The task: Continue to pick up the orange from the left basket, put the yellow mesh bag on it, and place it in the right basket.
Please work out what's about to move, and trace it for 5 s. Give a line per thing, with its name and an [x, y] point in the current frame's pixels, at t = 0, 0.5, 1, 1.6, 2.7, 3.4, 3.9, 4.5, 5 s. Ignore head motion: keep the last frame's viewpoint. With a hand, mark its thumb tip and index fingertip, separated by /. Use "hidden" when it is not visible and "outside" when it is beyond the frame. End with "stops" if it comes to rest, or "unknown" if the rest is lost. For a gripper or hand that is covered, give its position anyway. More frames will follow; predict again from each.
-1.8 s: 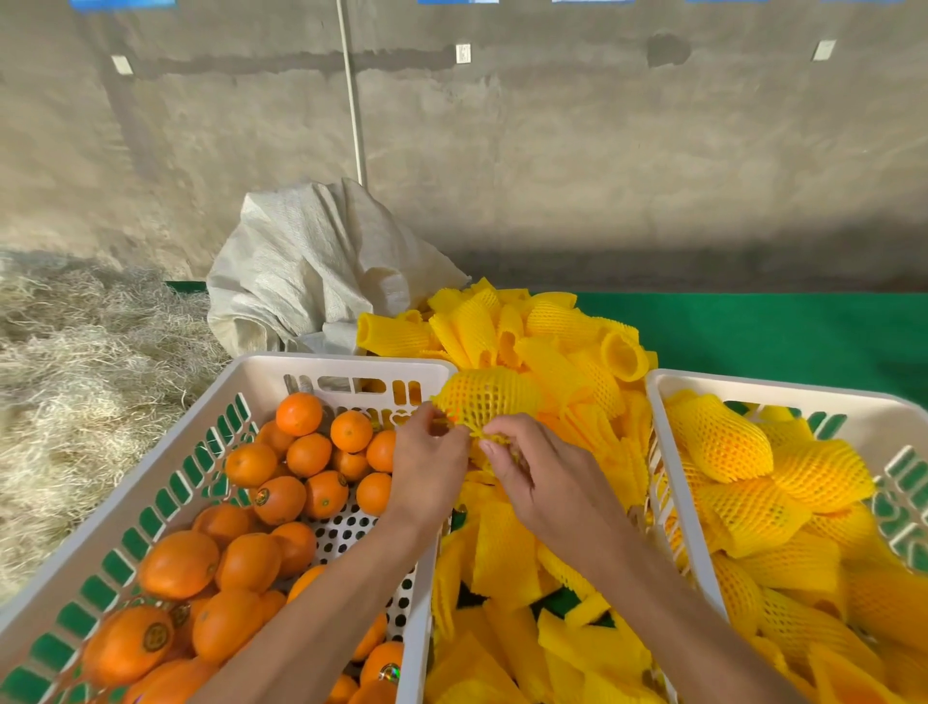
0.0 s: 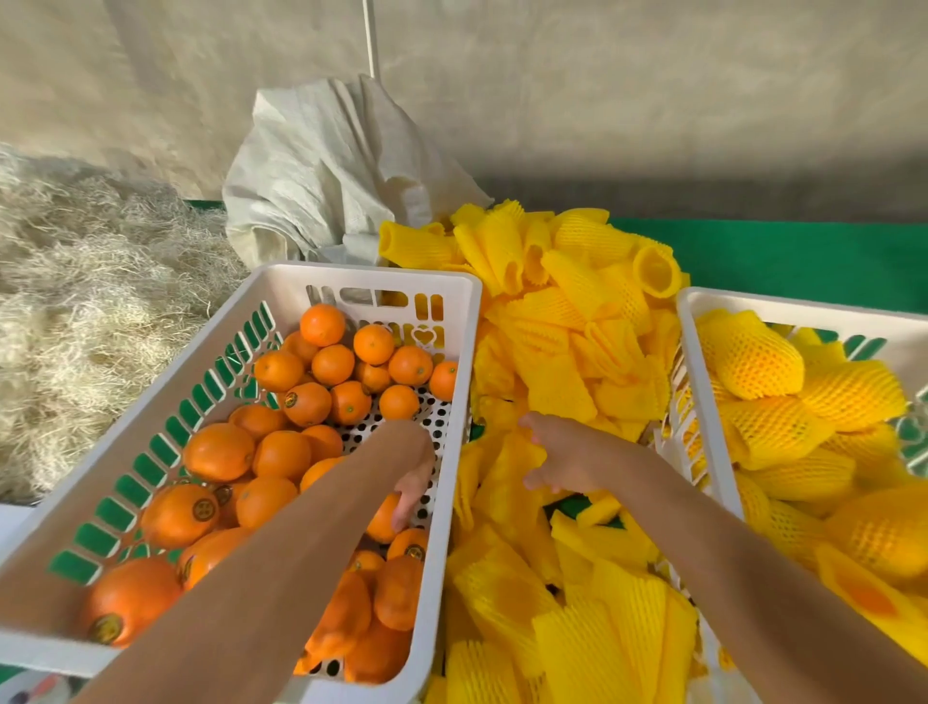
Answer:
orange: [399, 404] [416, 332] [507, 301] [497, 318] [533, 343] [574, 313] outside hidden hidden
yellow mesh sleeve: [510, 472] [516, 419] [549, 328] [546, 334] [530, 350] [573, 310] outside hidden hidden
orange: hidden hidden [405, 391] [405, 391] [405, 391] [405, 391] [405, 391] [400, 413] [459, 277]
yellow mesh sleeve: hidden hidden hidden hidden hidden hidden hidden [486, 463] [534, 320]
right hand: [521, 482]/[520, 416] [534, 381]/[551, 391] [535, 321]/[551, 314] [554, 333]/[544, 316] [565, 321]/[544, 324] [560, 309]/[571, 299] [545, 366]/[557, 366] [491, 471]/[499, 469] [551, 335]/[554, 339]

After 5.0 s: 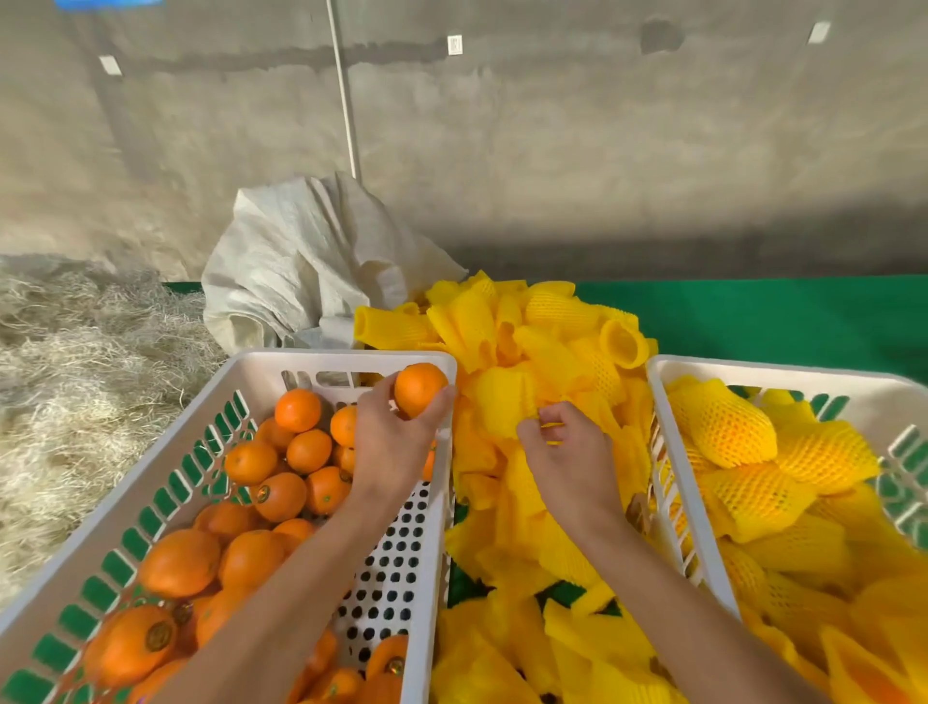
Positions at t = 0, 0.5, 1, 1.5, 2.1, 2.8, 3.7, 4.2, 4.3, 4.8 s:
orange: [419, 389] [452, 393] [429, 391] [418, 395] [488, 418] [507, 407] hidden hidden hidden hidden
yellow mesh sleeve: [506, 402] [480, 402] [477, 412] [507, 414] [515, 424] [510, 402] hidden hidden hidden hidden
orange: hidden hidden hidden hidden hidden hidden hidden [343, 549] [345, 545] [444, 394]
yellow mesh sleeve: hidden hidden hidden hidden hidden hidden hidden [520, 577] [526, 572] [521, 509]
left hand: [454, 386]/[428, 374] [494, 400]/[450, 357] [468, 398]/[437, 363] [471, 400]/[441, 364] [481, 405]/[538, 413] [478, 421]/[481, 446] unknown
right hand: [524, 417]/[527, 420] [496, 418]/[485, 419] [498, 412]/[501, 386] [536, 408]/[527, 388] [525, 421]/[510, 429] [482, 424]/[505, 390] [493, 594]/[500, 521] [524, 608]/[523, 560] [524, 605]/[537, 554] [510, 460]/[510, 460]

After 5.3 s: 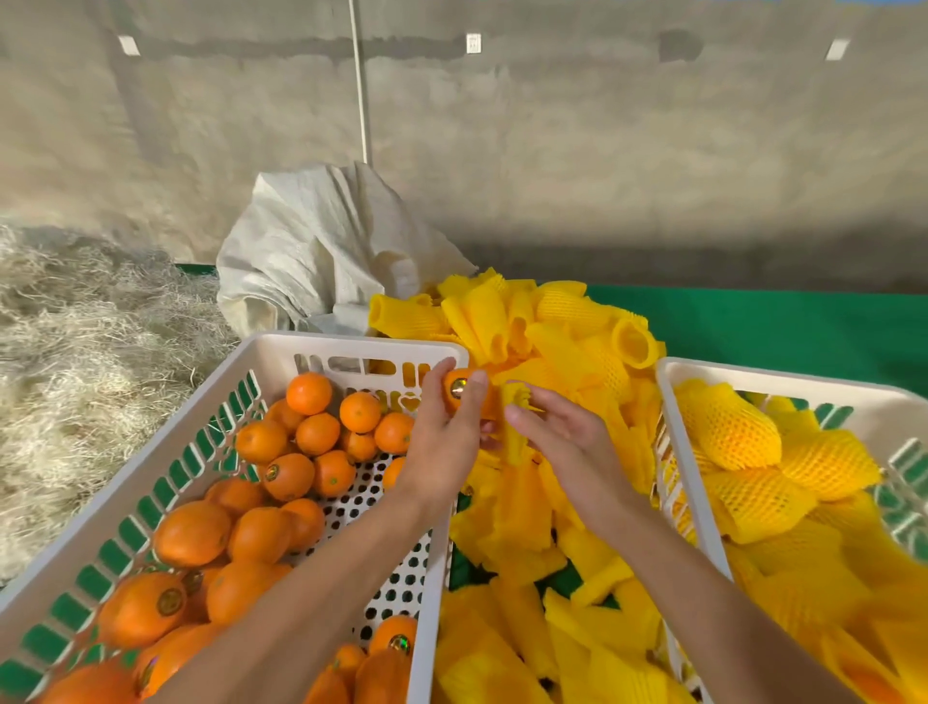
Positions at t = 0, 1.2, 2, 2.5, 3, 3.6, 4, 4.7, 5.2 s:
orange: [463, 390] [514, 421] [757, 400] hidden hidden hidden hidden hidden hidden
yellow mesh sleeve: [516, 421] [515, 427] [742, 399] [840, 568] stops
orange: [394, 475] [394, 475] [394, 475] [394, 475] [413, 518] [478, 438] [515, 427] [466, 378] [478, 386]
yellow mesh sleeve: hidden hidden hidden hidden [510, 530] [540, 487] [527, 453] [507, 387] [522, 410]
left hand: [482, 373]/[460, 355] [480, 415]/[519, 407] [512, 419]/[521, 404] [415, 461]/[422, 433] [455, 487]/[454, 458] [505, 420]/[473, 358] [517, 420]/[522, 371] [508, 396]/[481, 360] [501, 417]/[486, 367]
right hand: [509, 409]/[508, 381] [549, 391]/[537, 383] [663, 353]/[642, 359] [517, 594]/[517, 542] [525, 553]/[520, 512] [558, 493]/[562, 484] [527, 422]/[535, 438] [512, 393]/[516, 401] [549, 391]/[543, 410]

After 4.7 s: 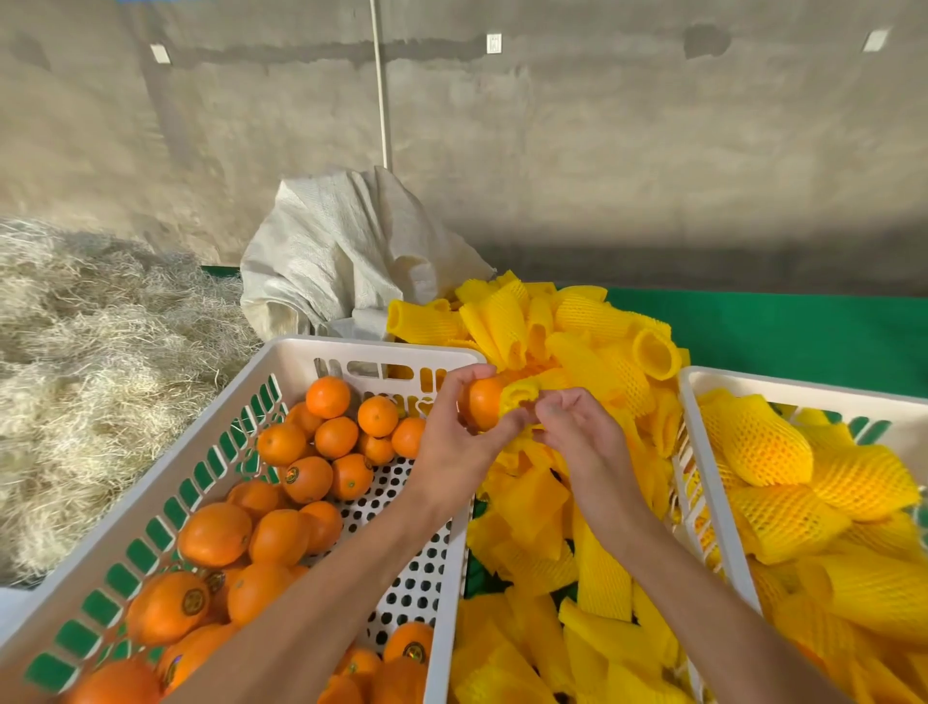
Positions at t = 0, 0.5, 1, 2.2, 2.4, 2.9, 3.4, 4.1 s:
orange: [486, 402] [494, 405] [513, 395] [503, 396] [519, 396] [523, 399] [568, 397] [924, 679]
yellow mesh sleeve: [525, 398] [540, 421] [559, 411] [509, 393] [518, 390] [523, 396] [568, 393] outside
left hand: [526, 406]/[499, 369] [519, 427]/[504, 376] [510, 401]/[525, 384] [498, 388]/[521, 375] [514, 398]/[527, 398] [514, 389]/[513, 389] [524, 404]/[533, 375] [540, 437]/[547, 442]
right hand: [531, 404]/[534, 411] [568, 402]/[562, 421] [579, 386]/[569, 385] [544, 395]/[549, 380] [532, 403]/[548, 371] [568, 381]/[564, 379] [557, 394]/[575, 373] [526, 539]/[539, 495]

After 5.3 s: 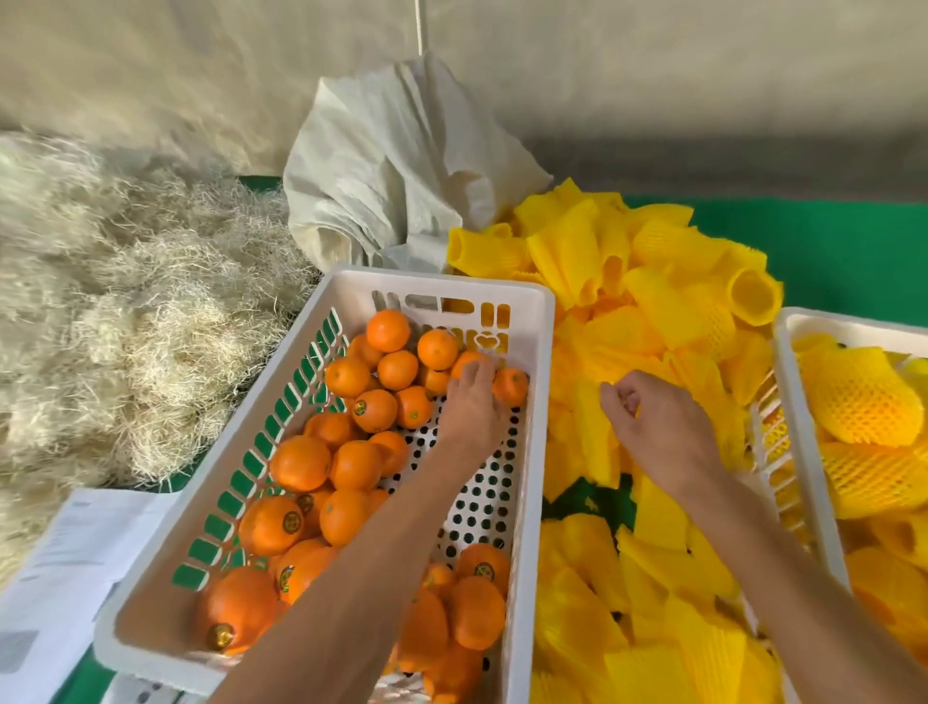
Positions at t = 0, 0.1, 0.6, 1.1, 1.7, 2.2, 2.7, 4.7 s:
orange: [509, 386] [509, 386] [509, 390] [599, 331] [646, 358] [629, 345] [607, 351] outside
yellow mesh sleeve: [596, 428] [593, 429] [602, 370] [629, 383] [624, 417] [630, 313] [617, 316] outside
orange: [436, 379] [436, 379] [436, 379] [436, 379] [436, 379] [436, 379] [436, 379] [491, 405]
left hand: [498, 396]/[500, 365] [501, 416]/[508, 369] [522, 408]/[512, 369] [617, 321]/[571, 315] [652, 339]/[648, 337] [655, 330]/[625, 348] [639, 347]/[613, 322] [501, 420]/[485, 393]
right hand: [604, 384]/[619, 412] [596, 387]/[611, 413] [621, 382]/[613, 366] [637, 372]/[655, 346] [620, 379]/[626, 357] [680, 340]/[683, 362] [660, 348]/[681, 335] [657, 401]/[687, 373]

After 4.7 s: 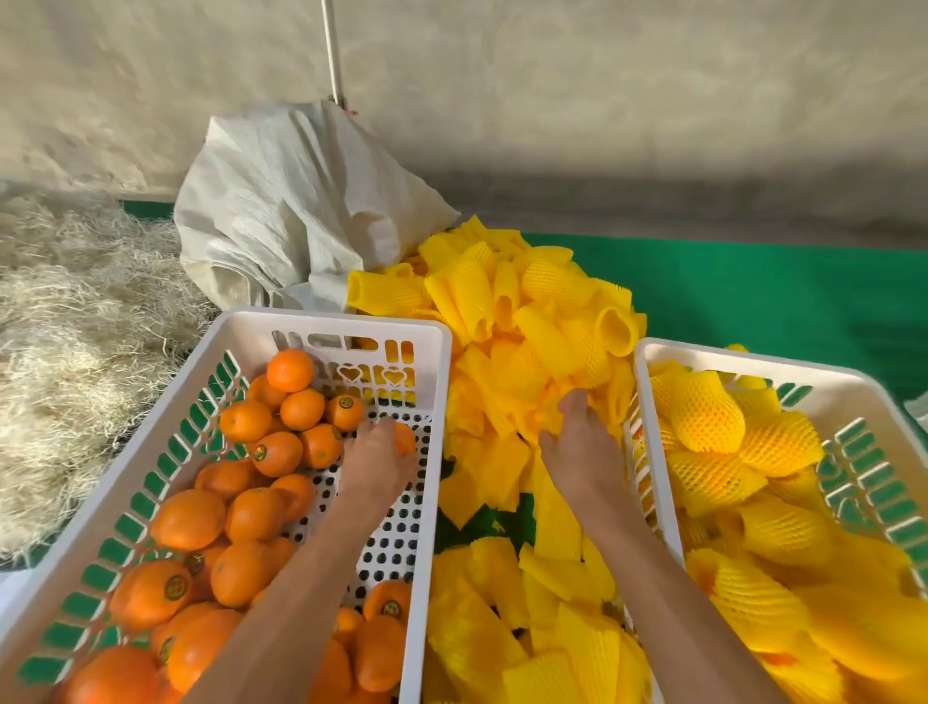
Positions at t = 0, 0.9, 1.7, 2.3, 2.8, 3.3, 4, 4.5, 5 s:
orange: [399, 440] [468, 386] [463, 380] [503, 415] [474, 396] [464, 355] [481, 386] [571, 372] [833, 416]
yellow mesh sleeve: hidden [572, 410] [500, 373] [494, 385] [485, 430] [472, 408] [486, 386] [574, 373] [832, 416]
orange: [377, 450] [377, 450] [377, 450] [377, 450] [377, 450] [377, 450] [377, 450] [377, 450] [407, 458]
left hand: [406, 455]/[392, 429] [493, 394]/[457, 354] [482, 391]/[465, 349] [507, 407]/[511, 390] [475, 376]/[482, 395] [447, 330]/[457, 336] [478, 389]/[486, 389] [497, 388]/[496, 350] [410, 467]/[399, 438]
right hand: [542, 428]/[567, 401] [576, 426]/[611, 386] [505, 402]/[503, 382] [498, 422]/[520, 403] [508, 396]/[500, 377] [473, 425]/[484, 398] [503, 403]/[499, 404] [601, 359]/[563, 358] [549, 393]/[573, 384]

